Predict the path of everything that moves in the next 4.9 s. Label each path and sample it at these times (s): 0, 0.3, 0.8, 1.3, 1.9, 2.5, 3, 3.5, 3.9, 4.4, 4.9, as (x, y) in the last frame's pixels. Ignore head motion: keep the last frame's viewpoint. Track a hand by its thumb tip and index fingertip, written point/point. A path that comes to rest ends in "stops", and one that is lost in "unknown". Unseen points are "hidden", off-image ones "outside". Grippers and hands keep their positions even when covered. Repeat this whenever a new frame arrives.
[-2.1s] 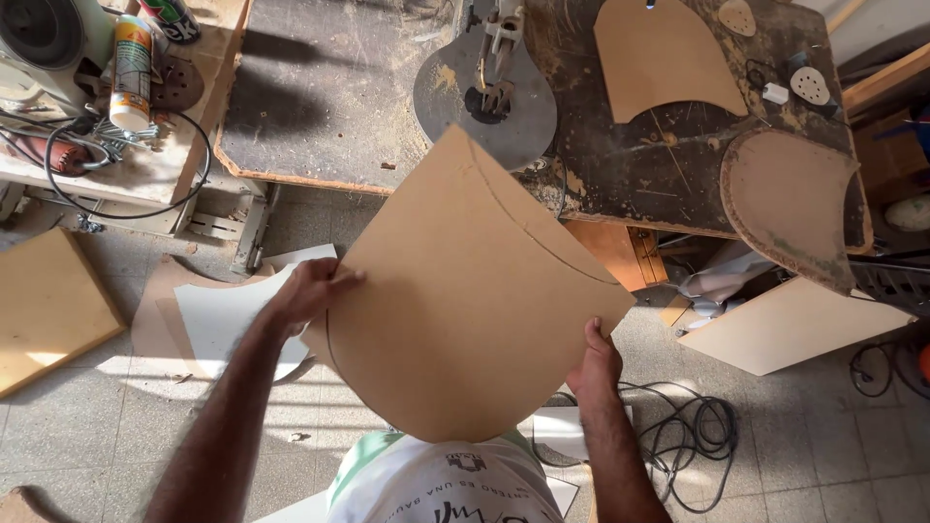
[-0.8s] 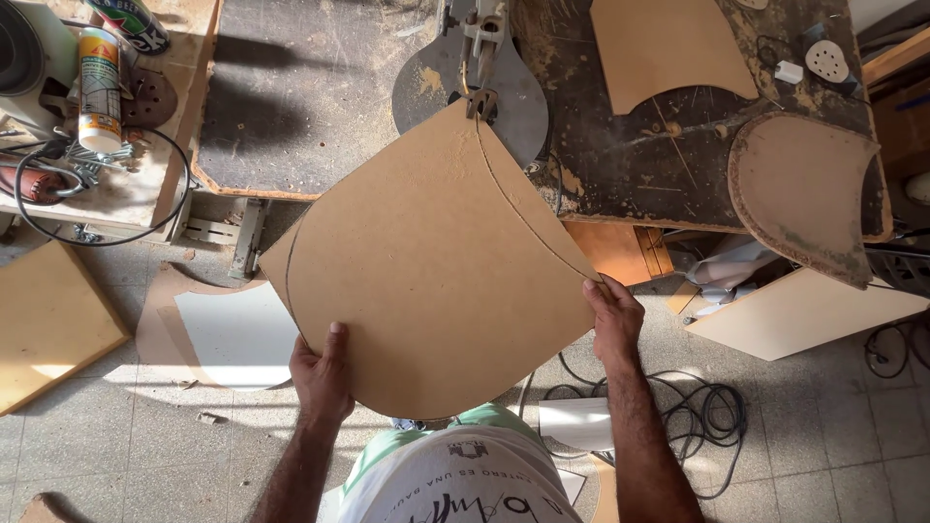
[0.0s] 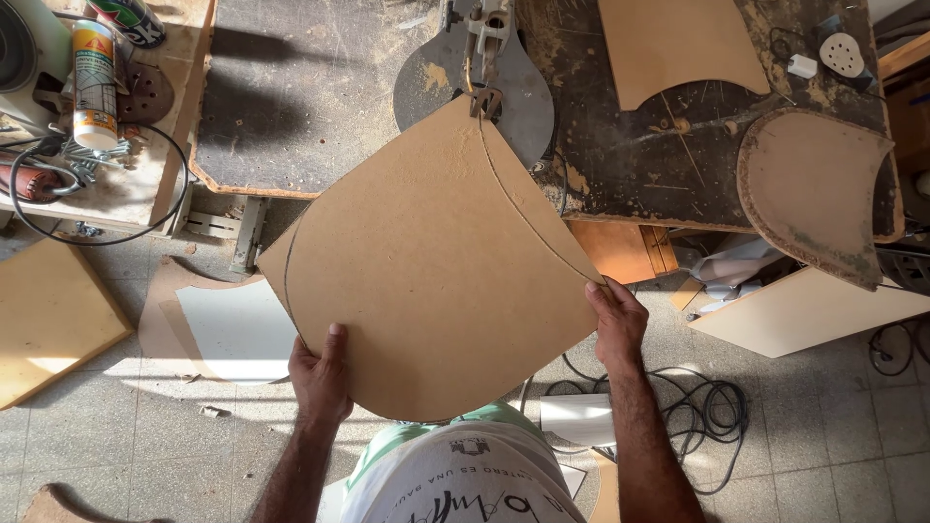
curved tan MDF board: (429, 267) (432, 269) (433, 267) (432, 265) (435, 265) (440, 264) (448, 261) (453, 260) (453, 259) (440, 255) (436, 252)
left hand: (335, 315)/(331, 329) (338, 317)/(334, 330) (339, 317)/(334, 330) (338, 316)/(333, 328) (339, 313)/(337, 329) (344, 314)/(340, 329) (359, 329)/(356, 326) (366, 330)/(365, 331) (366, 328)/(365, 326) (349, 307)/(348, 324) (343, 303)/(340, 318)
right hand: (588, 285)/(596, 275) (591, 284)/(600, 274) (603, 277)/(601, 277) (599, 274)/(598, 281) (604, 271)/(602, 280) (605, 266)/(604, 275) (611, 257)/(609, 261) (613, 252)/(612, 259) (613, 251)/(611, 255) (607, 256)/(605, 263) (604, 256)/(602, 263)

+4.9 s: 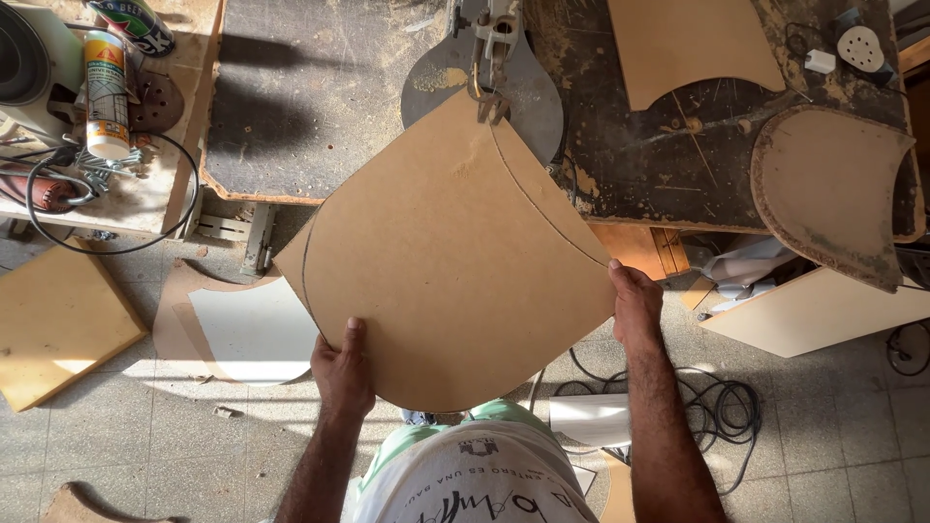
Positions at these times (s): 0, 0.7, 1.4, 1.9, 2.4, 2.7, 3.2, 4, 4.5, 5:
curved tan MDF board: (445, 259) (447, 252) (453, 251) (451, 248) (445, 246) (443, 253) (431, 297) (593, 208) (596, 164) (596, 159)
thin curved MDF offcut: hidden hidden hidden hidden hidden (550, 184) (677, 249) (617, 343) stops
left hand: (353, 312)/(350, 327) (355, 308)/(352, 324) (361, 309)/(358, 327) (361, 308)/(358, 324) (353, 303)/(350, 319) (351, 305)/(347, 321) (339, 350)/(341, 344) (513, 290)/(459, 240) (581, 291)/(563, 222) (583, 290)/(563, 224)
right hand: (615, 261)/(612, 267) (617, 254)/(615, 263) (615, 248)/(615, 256) (615, 246)/(615, 255) (612, 248)/(609, 257) (613, 253)/(613, 262) (624, 336)/(597, 341) (641, 271)/(664, 267) (651, 207)/(686, 201) (653, 205)/(719, 193)

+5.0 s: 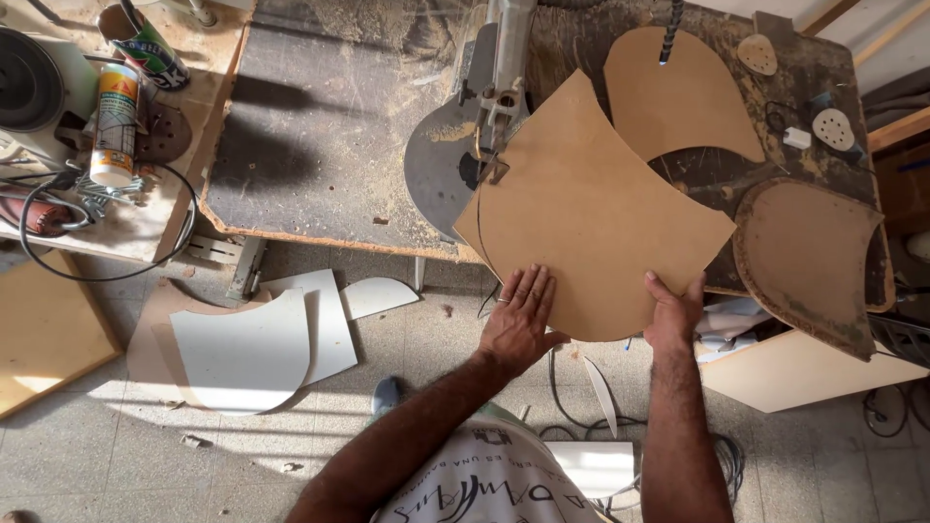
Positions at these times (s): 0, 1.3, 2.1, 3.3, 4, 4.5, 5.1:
curved tan MDF board: (590, 218) (599, 197) (596, 185) (596, 178) stops
left hand: (573, 345)/(556, 279) (585, 316)/(573, 266) (587, 302)/(585, 261) (593, 296)/(588, 258) (593, 294)/(587, 255) stops
right hand: (642, 265)/(705, 258) (651, 231)/(682, 219) (654, 216)/(684, 199) (654, 209)/(679, 192) (654, 207)/(696, 191) (656, 205)/(684, 190) (653, 202)/(701, 192)

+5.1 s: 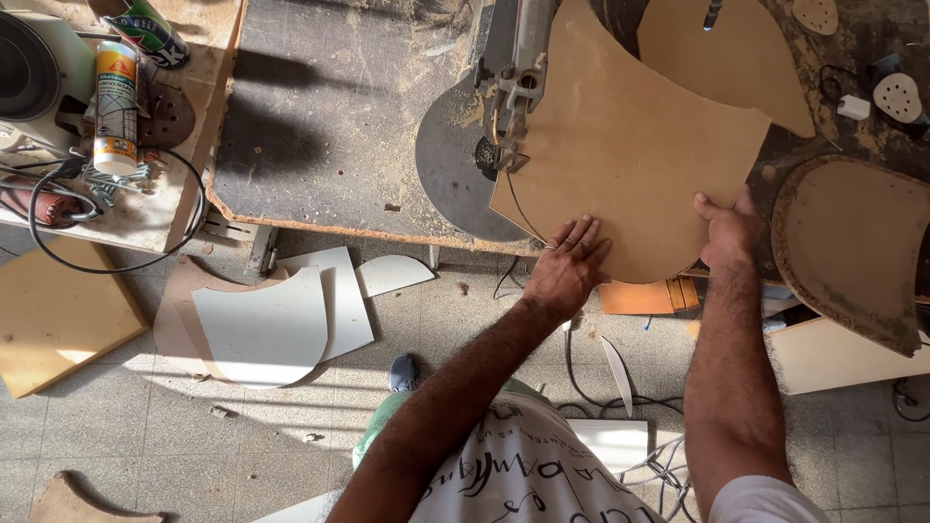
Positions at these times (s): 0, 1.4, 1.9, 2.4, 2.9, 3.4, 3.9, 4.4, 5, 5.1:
left hand: (614, 282)/(611, 241) (599, 282)/(602, 241) (586, 285)/(594, 246) (575, 289)/(588, 248) (571, 288)/(584, 248) (573, 283)/(587, 241) (575, 274)/(590, 236) (578, 271)/(589, 231) (579, 286)/(597, 252) (589, 282)/(595, 250)
right hand: (686, 186)/(741, 174) (682, 203)/(726, 190) (683, 212)/(719, 208) (682, 226)/(696, 237) (677, 225)/(693, 235) (679, 219)/(696, 231) (680, 207)/(696, 218) stops

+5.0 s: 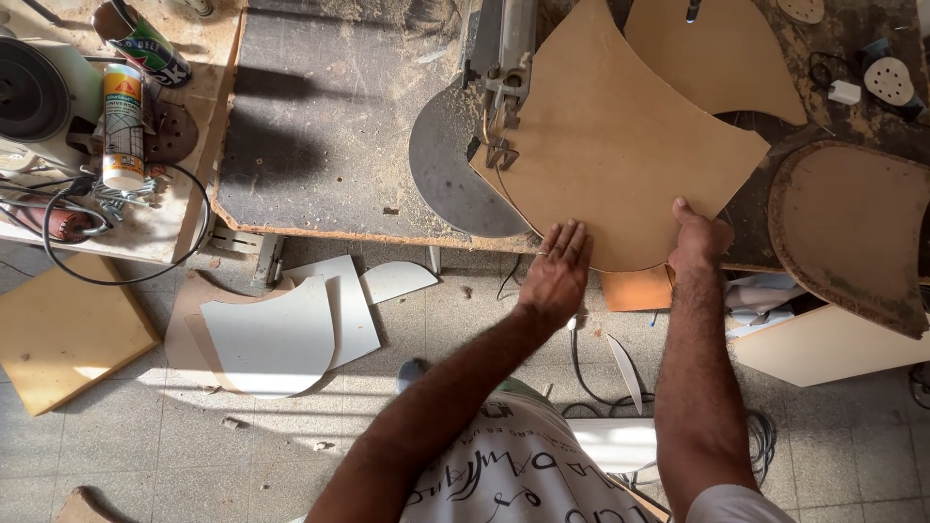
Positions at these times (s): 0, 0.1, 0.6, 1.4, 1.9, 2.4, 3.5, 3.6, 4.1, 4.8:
curved tan MDF board: (615, 145) (612, 148) (615, 149) (617, 147) (621, 147) (620, 154) (622, 168) stops
left hand: (577, 279)/(593, 245) (587, 275)/(591, 242) (595, 270)/(593, 241) (587, 266)/(589, 237) (584, 264)/(587, 235) (578, 265)/(580, 237) (560, 271)/(566, 240) (557, 271)/(563, 240) (558, 301)/(554, 250) (573, 293)/(556, 240)
right hand: (672, 194)/(688, 203) (671, 194)/(686, 204) (673, 195)/(690, 208) (673, 198)/(689, 210) (671, 198)/(689, 213) (670, 203)/(689, 225) (658, 238)/(677, 248) (655, 242)/(676, 249) (648, 252)/(668, 262) (650, 248)/(665, 248)

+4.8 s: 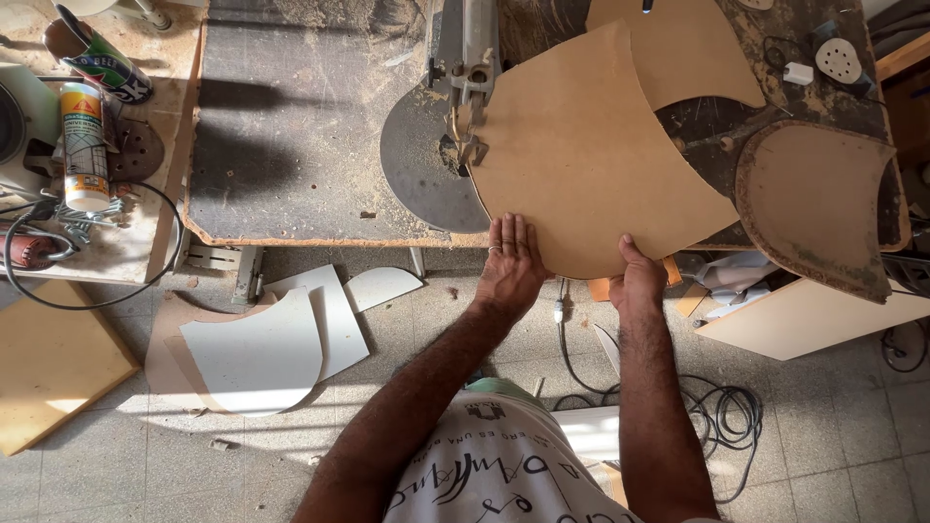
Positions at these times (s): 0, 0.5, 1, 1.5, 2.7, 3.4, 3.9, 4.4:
left hand: (552, 281)/(531, 230) (554, 277)/(530, 226) (554, 274)/(530, 222) (549, 270)/(527, 218) (540, 270)/(522, 215) (540, 267)/(522, 210) (538, 271)/(520, 218) (538, 268)/(517, 216)
right hand: (624, 233)/(639, 232) (622, 231)/(636, 231) (623, 225)/(639, 226) (620, 227)/(635, 227) (613, 235)/(627, 241) (612, 232)/(627, 236) (610, 237)/(624, 244) (608, 235)/(624, 245)

